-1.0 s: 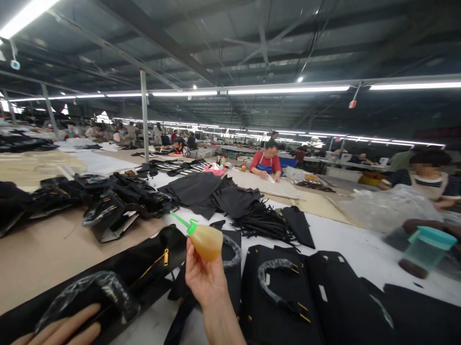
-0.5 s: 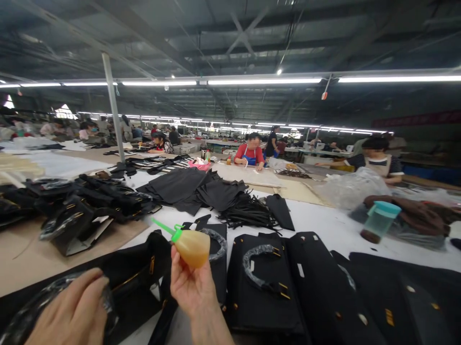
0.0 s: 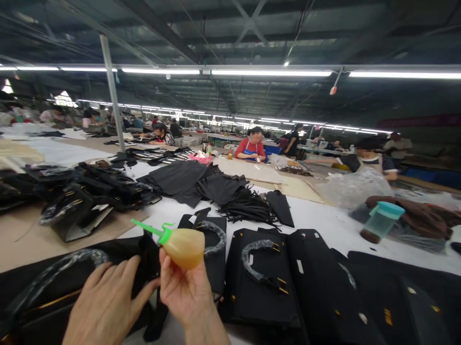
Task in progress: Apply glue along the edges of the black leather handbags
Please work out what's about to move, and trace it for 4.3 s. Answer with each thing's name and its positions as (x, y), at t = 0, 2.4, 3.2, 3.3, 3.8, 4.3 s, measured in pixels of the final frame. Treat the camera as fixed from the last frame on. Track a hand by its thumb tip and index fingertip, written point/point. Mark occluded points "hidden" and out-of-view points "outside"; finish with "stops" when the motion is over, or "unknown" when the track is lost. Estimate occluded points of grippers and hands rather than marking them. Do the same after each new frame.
glue bottle with green nozzle: (183, 246) hidden (186, 253) (184, 254) (187, 259) (187, 275)
black leather handbag: hidden (42, 292) (47, 306) (52, 308) (58, 309) (58, 307)

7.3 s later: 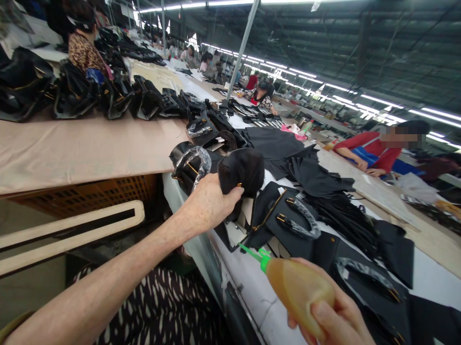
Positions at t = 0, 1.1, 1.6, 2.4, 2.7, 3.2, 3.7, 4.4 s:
glue bottle with green nozzle: (297, 289) (297, 288) (293, 289) (289, 290) (289, 294) (289, 296) (291, 294) (293, 292)
black leather handbag: (218, 189) (205, 195) (203, 203) (204, 213) (203, 214) (204, 215) (203, 215) (205, 210)
left hand: (239, 187)/(239, 190) (230, 207)/(237, 193) (226, 218)/(228, 213) (225, 227)/(222, 223) (219, 227)/(218, 223) (221, 229)/(220, 221) (224, 231)/(221, 222) (229, 226)/(224, 225)
right hand: (311, 292)/(295, 262) (317, 286)/(301, 270) (309, 284)/(291, 273) (312, 290)/(297, 282) (309, 287)/(290, 284) (311, 290)/(288, 285) unknown

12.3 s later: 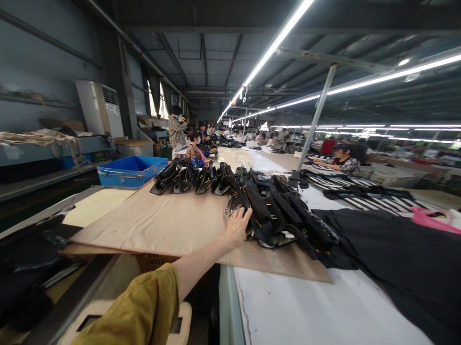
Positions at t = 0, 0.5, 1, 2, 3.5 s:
left hand: (242, 229)/(251, 210) (255, 256)/(251, 265) unknown

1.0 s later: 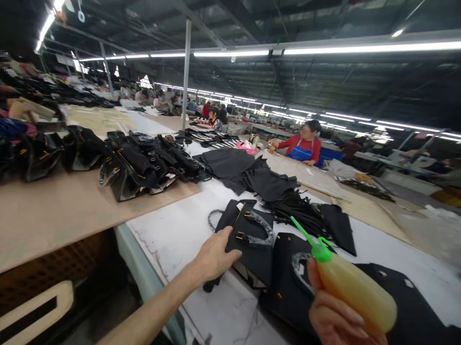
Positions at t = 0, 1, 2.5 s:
glue bottle with green nozzle: (354, 289) (355, 287) (287, 241)
black leather handbag: (245, 242) (220, 266) (203, 291)
left hand: (238, 252)/(235, 233) (182, 277)/(200, 244) (254, 249)/(244, 243)
right hand: (352, 305)/(312, 266) (369, 297)/(321, 263) (304, 242)/(283, 232)

